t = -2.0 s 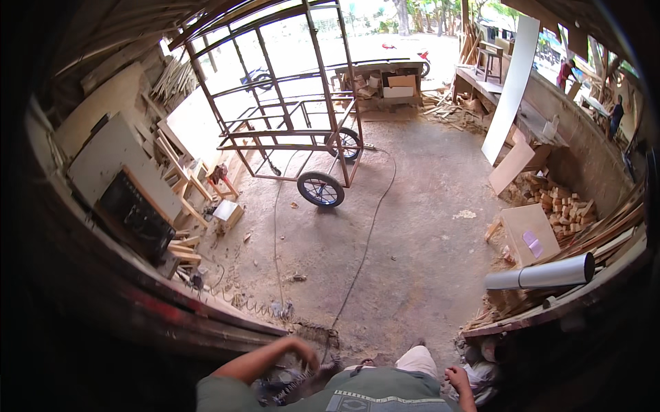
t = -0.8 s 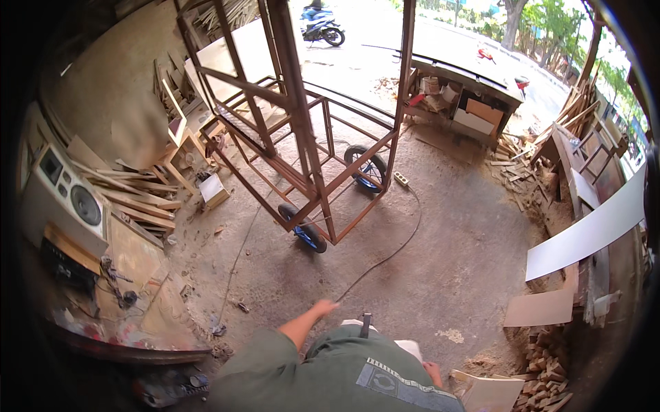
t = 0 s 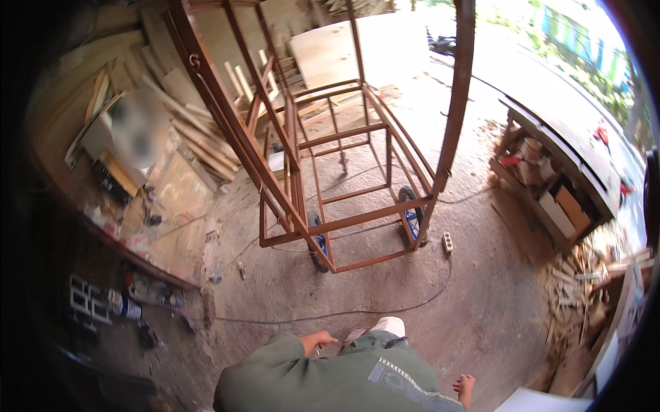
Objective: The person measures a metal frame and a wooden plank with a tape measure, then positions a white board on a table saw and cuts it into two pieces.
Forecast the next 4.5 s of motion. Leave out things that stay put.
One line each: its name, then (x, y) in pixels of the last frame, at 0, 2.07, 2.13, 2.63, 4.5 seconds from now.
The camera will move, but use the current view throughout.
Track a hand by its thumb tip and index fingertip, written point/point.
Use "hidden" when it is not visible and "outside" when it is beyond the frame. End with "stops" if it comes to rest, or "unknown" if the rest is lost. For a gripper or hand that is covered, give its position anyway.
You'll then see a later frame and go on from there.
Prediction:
left hand: (337, 342)/(328, 344) (467, 245)/(460, 252) (469, 237)/(462, 242) (507, 195)/(501, 198) (554, 165)/(555, 173)
right hand: (462, 375)/(461, 375) (624, 160)/(616, 133) (624, 157)/(615, 132) (626, 170)/(620, 154) (557, 171)/(556, 159)

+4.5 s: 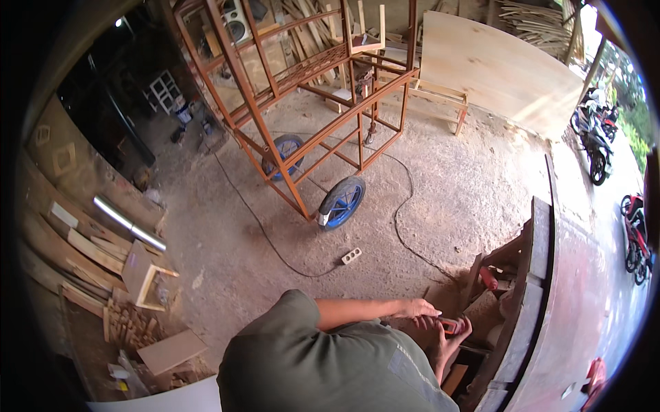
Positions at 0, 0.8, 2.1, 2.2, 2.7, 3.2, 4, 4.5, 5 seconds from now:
red tape measure with yellow blade: (450, 325) (392, 201) (351, 74) (347, 75) (351, 72) (358, 72) stops
left hand: (439, 312)/(435, 323) (390, 200)/(388, 201) (361, 143)/(357, 141) (355, 136)/(354, 134) (360, 131)/(363, 130) (361, 129)/(362, 129) (362, 129)/(362, 128) (362, 129)/(362, 128) (363, 130)/(357, 128)
right hand: (438, 324)/(465, 317) (394, 210)/(390, 195) (354, 76)/(352, 74) (351, 77)/(348, 75) (352, 76)/(349, 75) (359, 76)/(356, 74) stops

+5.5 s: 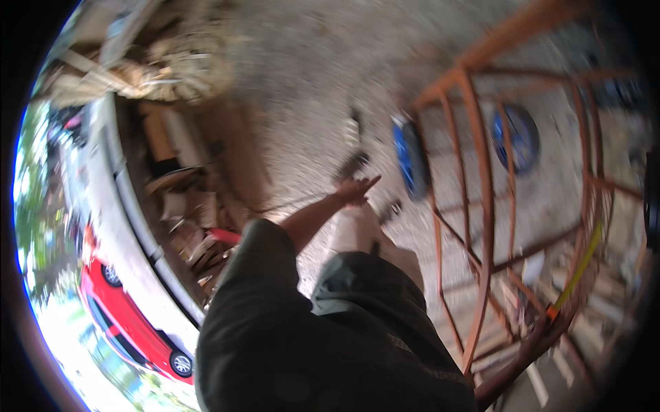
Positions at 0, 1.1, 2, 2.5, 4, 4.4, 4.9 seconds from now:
red tape measure with yellow blade: (552, 313) (195, 107) (105, 115) hidden hidden hidden hidden
large red-stained plywood sheet: (119, 252) (119, 252) (119, 252) (119, 252) (111, 295) (136, 318) (91, 296)
left hand: (365, 202)/(377, 176) (237, 216)/(241, 219) (169, 181)/(176, 182) (126, 200)/(131, 198) (154, 283)/(157, 277) (208, 213)/(208, 204) (224, 154)/(227, 145)
right hand: (548, 313)/(568, 303) (201, 94)/(205, 86) (113, 115)/(103, 113) (110, 125)/(100, 124) (100, 227)/(94, 228) (127, 293)/(122, 294) (123, 277)/(118, 296)

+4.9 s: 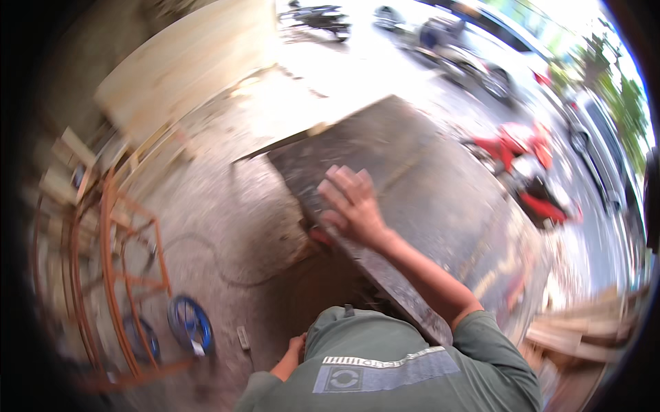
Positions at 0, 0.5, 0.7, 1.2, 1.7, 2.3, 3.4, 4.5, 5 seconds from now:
left hand: (306, 331)/(308, 337) (309, 278)/(305, 278) (335, 285)/(332, 286) (379, 318)/(373, 314) (357, 372)/(351, 362) (366, 381)/(366, 375) (353, 355)/(357, 352) outside/(389, 409) outside
right hand: (328, 217)/(323, 187) (445, 374)/(449, 374) (407, 387)/(409, 390) (341, 408)/(338, 408) outside outside outside outside outside

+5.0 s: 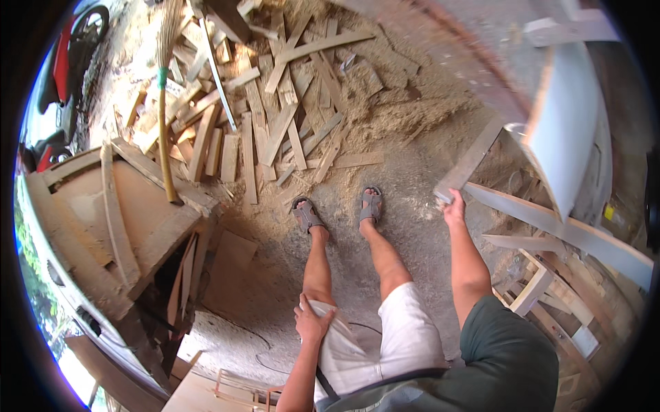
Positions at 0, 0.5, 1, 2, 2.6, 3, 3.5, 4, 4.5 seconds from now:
long wooden plank: (474, 157) (497, 209) (471, 320) outside hidden (80, 366) (76, 340) (79, 322) (80, 329)
left hand: (334, 314)/(299, 296) (268, 300)/(262, 293) (329, 324)/(331, 303) (223, 408)/(183, 360) (114, 382)/(110, 359) (171, 375)/(172, 371) (151, 384)/(146, 381) (118, 360)/(103, 349) (117, 361)/(110, 341)
right hand: (451, 187)/(448, 184) (482, 267)/(481, 260) (469, 353)/(454, 338) outside outside (133, 363)/(128, 349) (166, 354)/(131, 348) (183, 359)/(184, 350) (100, 306)/(84, 290)

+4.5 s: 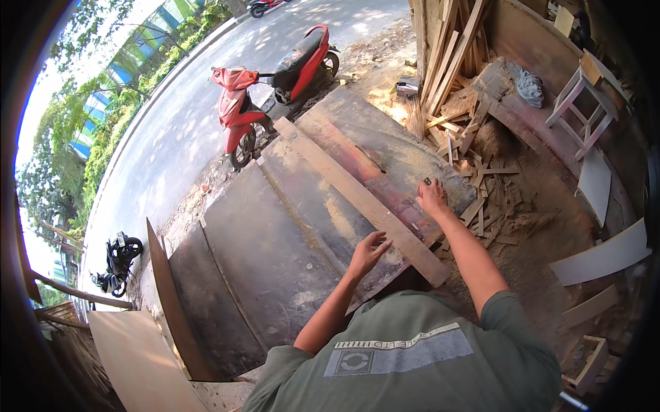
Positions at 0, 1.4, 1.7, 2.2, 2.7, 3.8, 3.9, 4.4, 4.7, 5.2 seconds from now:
red tape measure with yellow blade: (428, 188) (280, 281) (283, 262) (290, 250) (287, 252) (291, 243) (291, 242) (291, 243) (291, 242) (297, 240)
long wooden plank: (361, 198) (357, 193) (349, 198) (342, 199) (342, 205) stops
left hand: (389, 243)/(382, 231) (295, 267)/(291, 279) (299, 246)/(295, 258) (305, 233)/(299, 247) (303, 234)/(297, 248) (307, 224)/(301, 238) (307, 224)/(301, 237) (305, 225)/(300, 238) (305, 225)/(299, 238) (313, 221)/(307, 234)
right hand: (415, 201)/(418, 182) (416, 275)/(435, 246) (405, 283)/(422, 261) (402, 281)/(418, 259) (401, 288)/(418, 267) (394, 283)/(412, 271) stops

